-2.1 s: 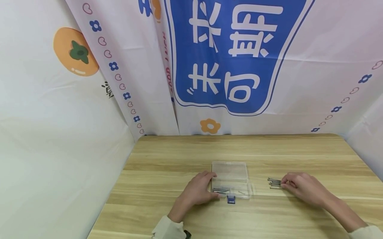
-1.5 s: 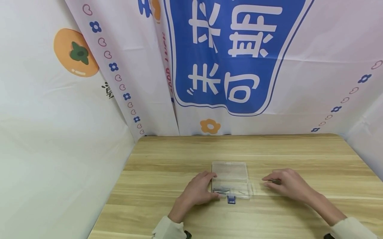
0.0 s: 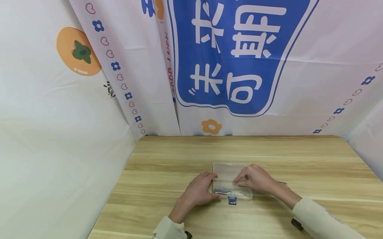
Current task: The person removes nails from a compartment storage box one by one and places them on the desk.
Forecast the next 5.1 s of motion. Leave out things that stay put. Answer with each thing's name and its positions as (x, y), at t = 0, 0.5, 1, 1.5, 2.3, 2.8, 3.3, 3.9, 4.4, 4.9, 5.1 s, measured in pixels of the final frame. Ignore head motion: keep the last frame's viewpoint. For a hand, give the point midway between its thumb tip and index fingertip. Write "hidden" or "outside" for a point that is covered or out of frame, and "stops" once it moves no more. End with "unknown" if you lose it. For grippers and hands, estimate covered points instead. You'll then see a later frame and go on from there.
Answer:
metal nail: hidden (229, 185) (230, 186) (231, 186) (238, 177) (249, 180) (260, 179) (277, 180) stops
right hand: (229, 184) (227, 184) (225, 185) (225, 185) (235, 178) (245, 179) (256, 179) (269, 183) (275, 184) (278, 185) (278, 186)

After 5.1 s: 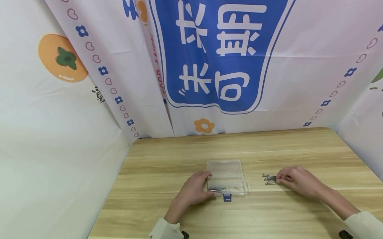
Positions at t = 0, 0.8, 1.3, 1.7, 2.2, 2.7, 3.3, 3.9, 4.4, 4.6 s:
right hand: (270, 180) (250, 177) (239, 177) (230, 179) (220, 185) (215, 187) (213, 188) (211, 190) stops

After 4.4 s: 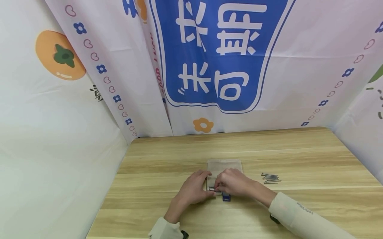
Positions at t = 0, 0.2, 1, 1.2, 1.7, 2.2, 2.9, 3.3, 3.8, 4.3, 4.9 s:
metal nail: hidden hidden hidden hidden hidden hidden hidden hidden (220, 188) (228, 180) (246, 178)
right hand: (210, 190) (210, 190) (210, 190) (210, 190) (211, 190) (215, 189) (213, 191) (213, 190) (215, 188) (223, 181) (241, 179)

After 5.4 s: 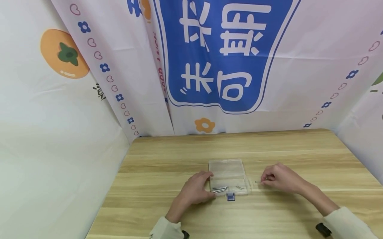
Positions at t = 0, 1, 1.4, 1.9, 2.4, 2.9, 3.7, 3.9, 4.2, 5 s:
metal nail: (260, 182) (275, 187) (274, 187) hidden hidden hidden (276, 188) stops
right hand: (256, 182) (270, 187) (270, 187) (259, 184) (244, 181) (231, 181) (220, 188) (217, 189) (214, 189) (211, 190)

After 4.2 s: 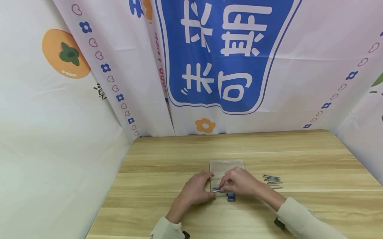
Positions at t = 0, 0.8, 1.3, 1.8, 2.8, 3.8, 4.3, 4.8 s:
metal nail: hidden (216, 189) (217, 185) (228, 181) (256, 183) (271, 185) (271, 184) hidden
right hand: (214, 189) (211, 190) (211, 185) (222, 182) (251, 183) (265, 186) (264, 186) (255, 183)

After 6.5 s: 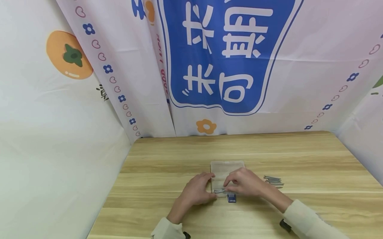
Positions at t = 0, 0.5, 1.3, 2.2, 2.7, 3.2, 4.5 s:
metal nail: hidden hidden (220, 192) (223, 185) (231, 183) (245, 182) (273, 186)
right hand: (219, 188) (214, 190) (213, 192) (217, 186) (225, 184) (239, 183) (267, 187)

